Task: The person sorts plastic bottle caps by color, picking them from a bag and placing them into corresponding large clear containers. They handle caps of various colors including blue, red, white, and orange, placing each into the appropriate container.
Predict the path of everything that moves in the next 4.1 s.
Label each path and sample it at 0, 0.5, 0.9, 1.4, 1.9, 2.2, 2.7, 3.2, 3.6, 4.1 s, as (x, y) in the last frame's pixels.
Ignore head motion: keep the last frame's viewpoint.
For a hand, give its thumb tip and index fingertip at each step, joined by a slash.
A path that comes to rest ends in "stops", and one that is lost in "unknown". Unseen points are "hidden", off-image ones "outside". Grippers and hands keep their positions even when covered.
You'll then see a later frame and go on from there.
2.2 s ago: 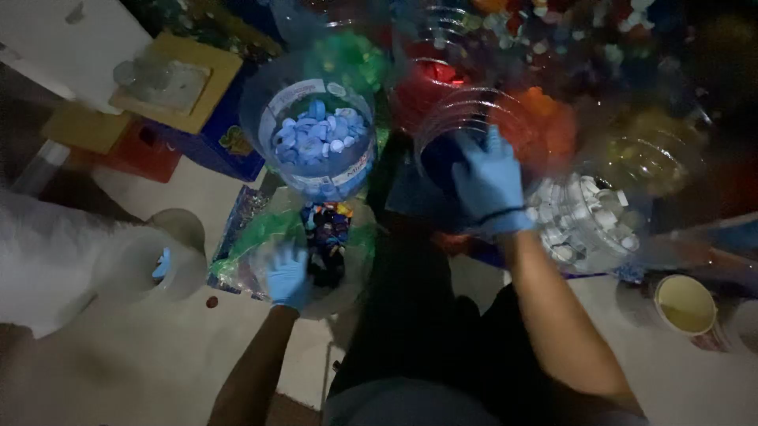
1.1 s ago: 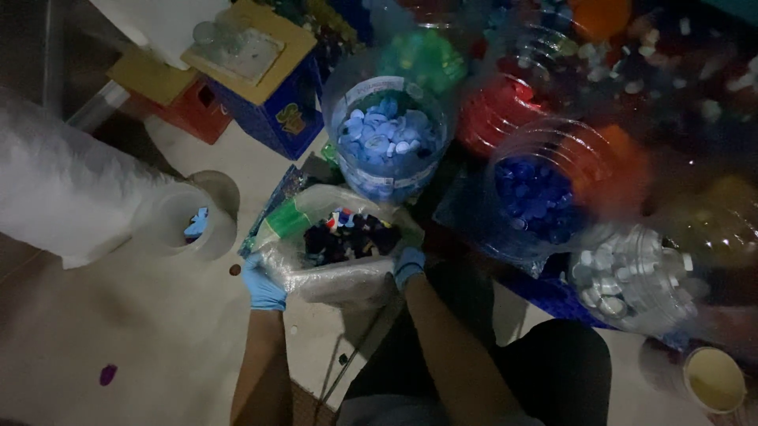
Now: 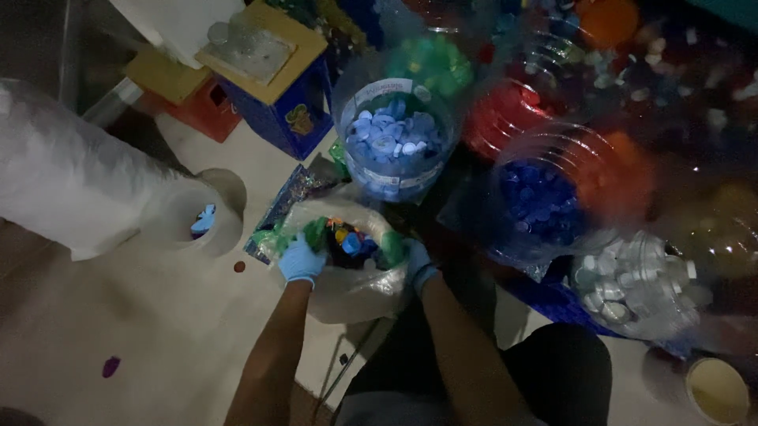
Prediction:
left hand: (329, 254)/(315, 241) (375, 256)/(371, 255) (371, 260)/(357, 240) (384, 261)/(388, 231) (386, 237)/(382, 230) (372, 234)/(365, 235) (365, 239)/(359, 227) (365, 239)/(366, 237) (360, 234)/(361, 236) (355, 241)/(356, 247)
right hand: (390, 234)/(388, 238) (386, 235)/(384, 235) (393, 231)/(386, 233) (414, 251)/(417, 252) (386, 240)/(388, 216) (383, 248)/(382, 236) (387, 234)/(385, 229) (366, 246)/(367, 231) (374, 236)/(372, 228) (381, 227)/(372, 230)

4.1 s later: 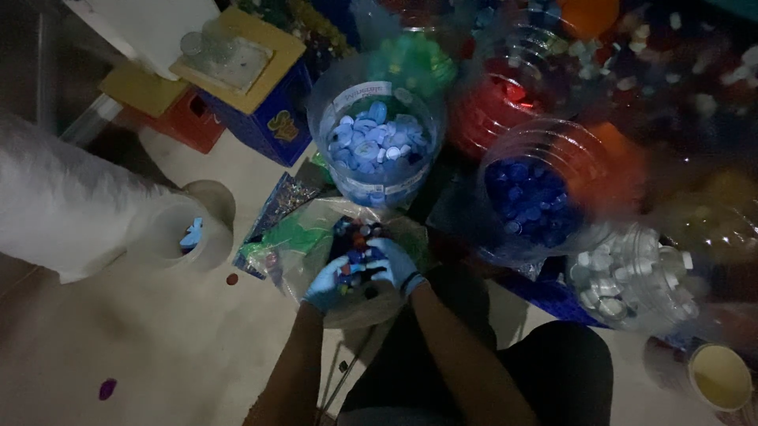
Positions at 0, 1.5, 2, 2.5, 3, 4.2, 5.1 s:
brown bottle cap: hidden (345, 258) (349, 264) (351, 271) (353, 278) (347, 276) (350, 272)
left hand: (350, 255)/(351, 262) (364, 252)/(358, 246) (367, 260)/(361, 251) (356, 253)/(358, 255) (364, 255)/(366, 255) (356, 263)/(362, 263) (360, 259)/(362, 262)
right hand: (375, 240)/(367, 242) (370, 249)/(369, 242) (370, 252)/(364, 245) (363, 257)/(362, 244) (359, 258)/(360, 249) (377, 257)/(378, 260) (371, 262)/(373, 247)

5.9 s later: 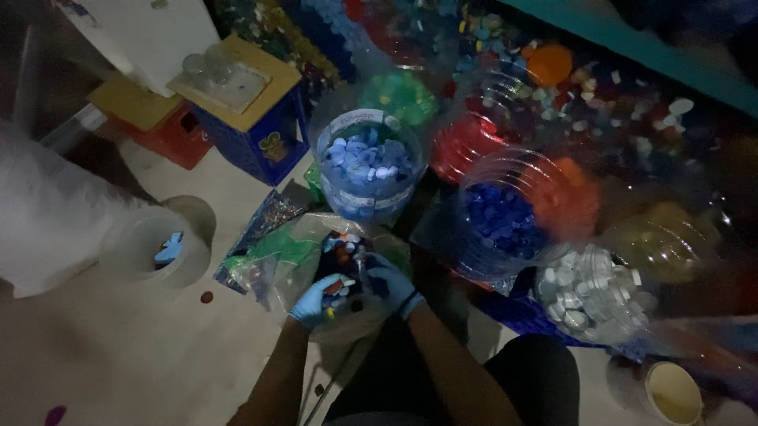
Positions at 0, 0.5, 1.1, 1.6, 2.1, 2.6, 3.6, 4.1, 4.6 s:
handful of mixed bottle caps: (338, 293) (328, 287) (335, 284) (341, 280) (345, 270) (338, 268) (348, 288) (345, 285) (340, 280)
bunch of dark blue bottle caps: (374, 279) (461, 244) hidden hidden hidden hidden hidden hidden hidden
green bottle cap: hidden (325, 310) (334, 308) (341, 302) (352, 289) hidden hidden (375, 258) (376, 242)
yellow bottle cap: (329, 312) (326, 304) (336, 303) (343, 296) (352, 283) (355, 284) (347, 272) (343, 266) (338, 265)
brown bottle cap: (333, 288) (318, 280) (327, 277) (331, 272) (334, 267) (327, 265) (335, 278) (339, 284) (334, 280)
left hand: (343, 271)/(346, 277) (322, 264)/(334, 272) (328, 264)/(342, 266) (331, 259)/(345, 261) (330, 252)/(345, 250) (321, 249)/(338, 251) (362, 270)/(363, 270) (341, 267)/(341, 266) (341, 265)/(344, 270)
right hand: (368, 263)/(368, 250) (469, 222)/(456, 211) (524, 207)/(534, 195) (549, 180)/(558, 176) (367, 277)/(374, 262) (347, 287)/(352, 271) (357, 284)/(357, 265) (362, 269)/(374, 243) (364, 248)/(369, 225)

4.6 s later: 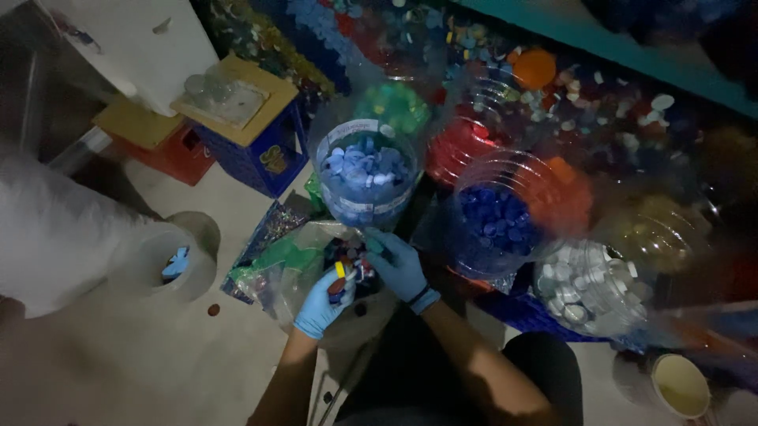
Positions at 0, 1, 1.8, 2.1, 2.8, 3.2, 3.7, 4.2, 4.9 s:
handful of mixed bottle caps: (342, 285) (336, 264) (351, 277) (351, 274) (386, 279) (405, 287) (390, 292) (419, 295) (413, 304)
yellow bottle cap: (340, 270) (338, 248) (424, 233) (579, 227) hidden hidden hidden hidden hidden
white bottle cap: (351, 275) (348, 253) (362, 266) (361, 263) (398, 267) (430, 267) (474, 267) hidden hidden
brown bottle cap: (336, 285) (335, 262) (349, 275) (347, 274) (382, 277) (405, 281) (389, 286) hidden hidden
left hand: (342, 270)/(346, 275) (340, 246)/(347, 252) (351, 261)/(358, 260) (347, 258)/(355, 256) (386, 256)/(391, 262) (407, 261)/(415, 263) (395, 260)/(396, 265) (419, 274)/(425, 277) (414, 264)/(423, 284)
right hand: (363, 252)/(367, 230) (408, 67)/(414, 51) (422, 241)/(417, 221) (567, 232)/(584, 216) (727, 213)/(751, 204) (486, 270)/(483, 253) (470, 267)/(477, 253) (625, 279)/(654, 265) (439, 304)/(432, 292)

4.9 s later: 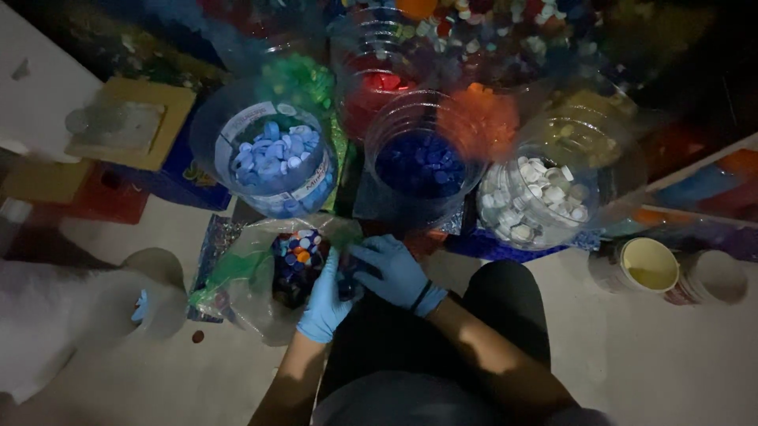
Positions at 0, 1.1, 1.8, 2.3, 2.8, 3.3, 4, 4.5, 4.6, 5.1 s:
handful of mixed bottle caps: (347, 278) (358, 282) (345, 278) (300, 272) (297, 275) (291, 288) (317, 282) (431, 172) hidden hidden
light blue bottle cap: hidden hidden (373, 246) (308, 147) hidden hidden hidden hidden hidden hidden
left hand: (336, 240)/(353, 256) (349, 245)/(368, 251) (326, 233)/(364, 250) (271, 232)/(312, 248) (273, 256)/(307, 265) (255, 263)/(304, 265) (289, 256)/(316, 263) (264, 251)/(276, 257) (263, 252)/(264, 259) (315, 272)/(305, 258)
right hand: (360, 273)/(353, 263) (362, 284)/(363, 278) (381, 242)/(371, 237) (297, 149)/(303, 141) (283, 184)/(279, 173) (290, 270)/(283, 240) (306, 296)/(311, 280) (416, 178)/(418, 155) (421, 181)/(420, 159) (328, 249)/(325, 240)

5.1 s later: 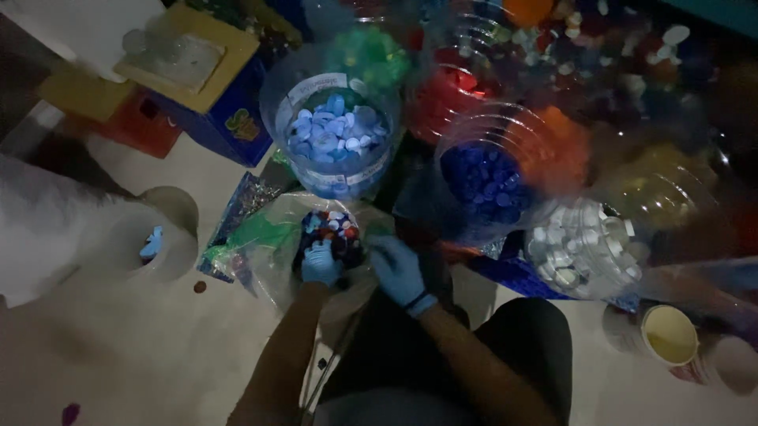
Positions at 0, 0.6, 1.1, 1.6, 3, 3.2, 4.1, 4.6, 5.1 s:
handful of dark and white bottle caps: hidden hidden hidden (322, 247) (316, 259) (317, 260) (306, 263) stops
orange bottle cap: hidden hidden hidden (326, 229) (330, 237) (330, 236) (612, 104) (648, 103) (646, 102)
left hand: (337, 259)/(329, 242) (341, 229)/(328, 237) (354, 221)/(345, 213) (324, 230)/(323, 229) (306, 242)/(322, 248) (307, 244)/(323, 250) (294, 249)/(310, 243) (268, 291)/(289, 285) (256, 301)/(279, 294)
right hand: (372, 249)/(370, 239) (362, 263)/(359, 249) (364, 260)/(360, 247) (350, 255)/(352, 239) (322, 252)/(327, 230) (325, 244)/(331, 223) (598, 108)/(615, 97) (629, 107)/(655, 94) (630, 106)/(657, 90)

